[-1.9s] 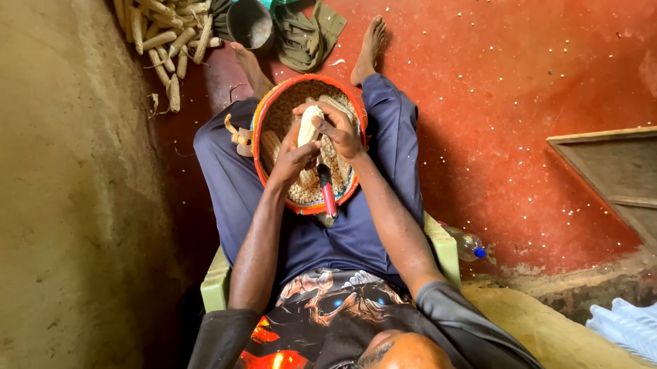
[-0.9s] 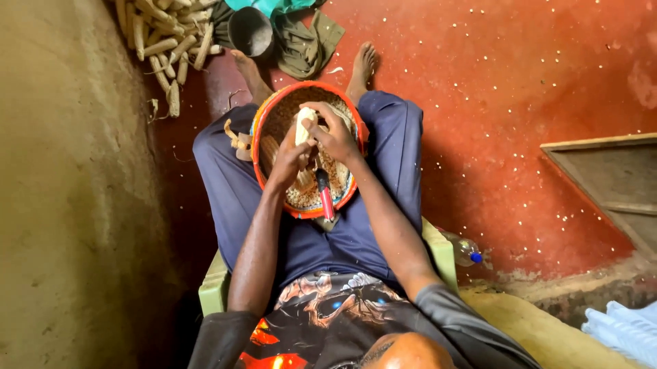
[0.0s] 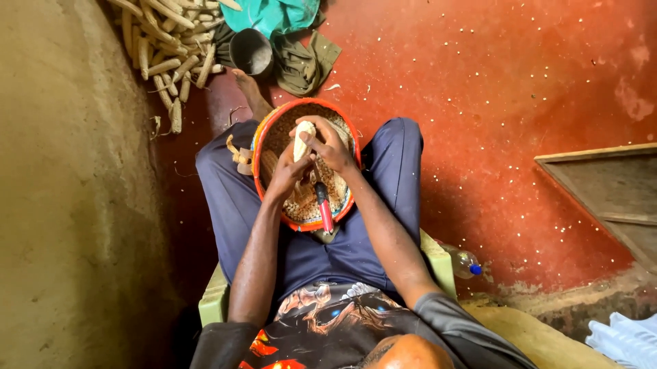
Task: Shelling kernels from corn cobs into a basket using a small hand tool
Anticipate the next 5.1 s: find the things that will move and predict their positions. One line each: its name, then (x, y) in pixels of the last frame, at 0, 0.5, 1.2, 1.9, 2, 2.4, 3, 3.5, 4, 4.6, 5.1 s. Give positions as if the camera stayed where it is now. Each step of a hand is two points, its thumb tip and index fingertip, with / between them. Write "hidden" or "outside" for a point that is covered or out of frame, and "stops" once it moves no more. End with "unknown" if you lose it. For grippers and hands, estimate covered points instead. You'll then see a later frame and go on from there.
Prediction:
pale corn cob: (303, 140) (304, 142) (315, 151) (319, 147) (319, 147) (319, 144) (319, 145) (323, 145) (319, 147) (315, 147) (312, 149)
left hand: (315, 153)/(312, 148) (316, 159)/(313, 152) (323, 169)/(316, 163) (323, 166)/(320, 147) (323, 166)/(319, 146) (324, 165)/(322, 146) (324, 166)/(318, 145) (324, 168)/(328, 152) (321, 166)/(322, 165) (319, 157)/(320, 139) (324, 162)/(319, 157)
right hand: (300, 130)/(298, 118) (303, 126)/(297, 122) (313, 134)/(309, 138) (319, 125)/(317, 131) (318, 124)/(316, 130) (320, 122)/(319, 126) (322, 119)/(320, 128) (329, 115)/(325, 125) (322, 121)/(316, 132) (312, 122)/(309, 129) (311, 123)/(305, 130)

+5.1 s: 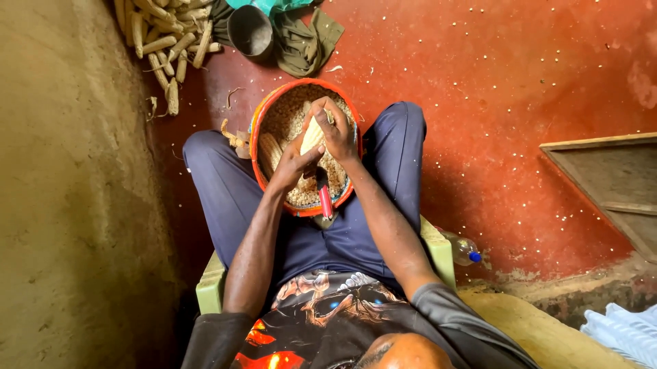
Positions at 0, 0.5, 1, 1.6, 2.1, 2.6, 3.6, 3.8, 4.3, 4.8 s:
pale corn cob: (313, 133) (309, 126) (299, 130) (296, 132) (294, 132) (294, 132) (288, 138) (290, 136) (285, 135) (292, 136)
left hand: (325, 147)/(321, 141) (320, 139)/(316, 122) (319, 139)/(309, 130) (317, 137)/(306, 128) (312, 137)/(306, 123) (306, 132)/(305, 126) (304, 134)/(299, 133) (297, 127)/(297, 123) (298, 127)/(294, 134) (302, 134)/(296, 124)
right hand: (312, 106)/(306, 113) (313, 106)/(298, 108) (300, 112)/(286, 110) (296, 113)/(288, 108) (301, 117)/(286, 120) (303, 108)/(287, 108) (302, 111)/(288, 111) (305, 112)/(291, 116) stops

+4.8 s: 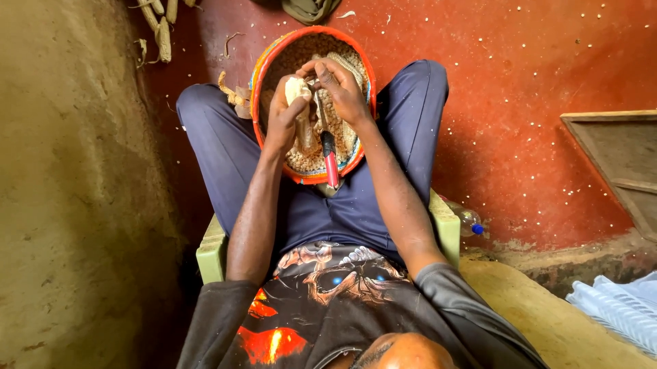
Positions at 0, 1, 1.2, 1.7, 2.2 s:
pale corn cob: (298, 97) (303, 102) (311, 96) (306, 103) (304, 103)
left hand: (309, 95)/(302, 82) (293, 71)/(306, 72) (302, 62)/(314, 63) (290, 66)/(302, 68) (285, 67)/(296, 69)
right hand: (317, 66)/(301, 71) (296, 96)/(294, 81) (316, 79)/(302, 76) (303, 84)/(301, 75) (303, 86)/(295, 90)

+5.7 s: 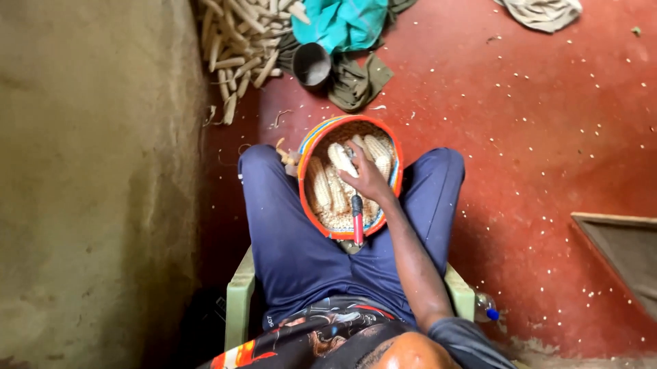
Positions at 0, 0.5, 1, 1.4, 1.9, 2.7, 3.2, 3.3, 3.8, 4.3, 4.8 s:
pale corn cob: (342, 161) (341, 159) (346, 147) (354, 138) (338, 148) (355, 154) (364, 153) stops
right hand: (339, 172)/(347, 140) (337, 173)/(347, 140) (345, 160)/(351, 139) (350, 155)/(359, 135) (359, 150)/(356, 143) (361, 147)/(364, 135) (369, 143)/(372, 131) (363, 144)/(368, 131) (366, 143)/(372, 133) (377, 137)/(361, 136) (382, 134)/(365, 133)

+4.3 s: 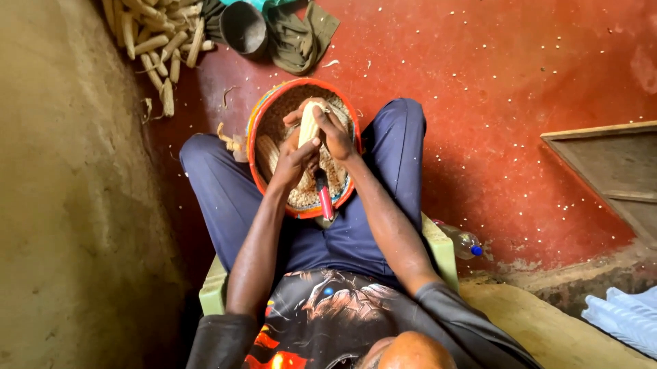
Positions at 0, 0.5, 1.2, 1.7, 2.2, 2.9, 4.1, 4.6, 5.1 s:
pale corn cob: (310, 124) (314, 123) (315, 122) (316, 123) (317, 122) (300, 131) (293, 135) (289, 134) (285, 136)
left hand: (318, 140)/(316, 133) (313, 139)/(319, 126) (319, 143)/(319, 130) (320, 144)/(321, 130) (324, 142)/(319, 132) (317, 138)/(310, 134) (308, 133)/(305, 122) (299, 125)/(296, 122) (298, 127)/(294, 128)
right hand: (317, 106)/(301, 107) (322, 101)/(305, 103) (324, 104)/(310, 101) (328, 102)/(313, 100) (322, 105)/(312, 99) (297, 119)/(286, 109) (313, 109)/(293, 109) stops

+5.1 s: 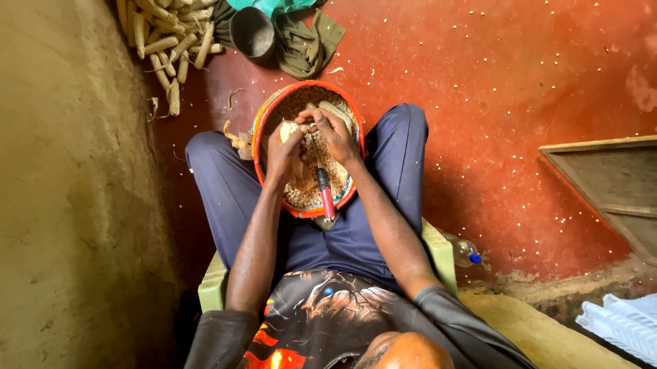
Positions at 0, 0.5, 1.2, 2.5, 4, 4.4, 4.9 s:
pale corn cob: (289, 134) (291, 135) (292, 136) (288, 131) (302, 129) (309, 126) (308, 128)
left hand: (302, 127)/(299, 128) (308, 134)/(302, 132) (306, 131)/(298, 121) (303, 127)/(293, 117) (313, 136)/(308, 133) (320, 138)/(316, 127) (321, 138)/(314, 133)
right hand: (315, 111)/(299, 112) (313, 111)/(299, 112) (312, 110)/(300, 111) (309, 115)/(300, 112) (308, 122)/(305, 110) (316, 114)/(312, 105) (306, 119)/(304, 108)

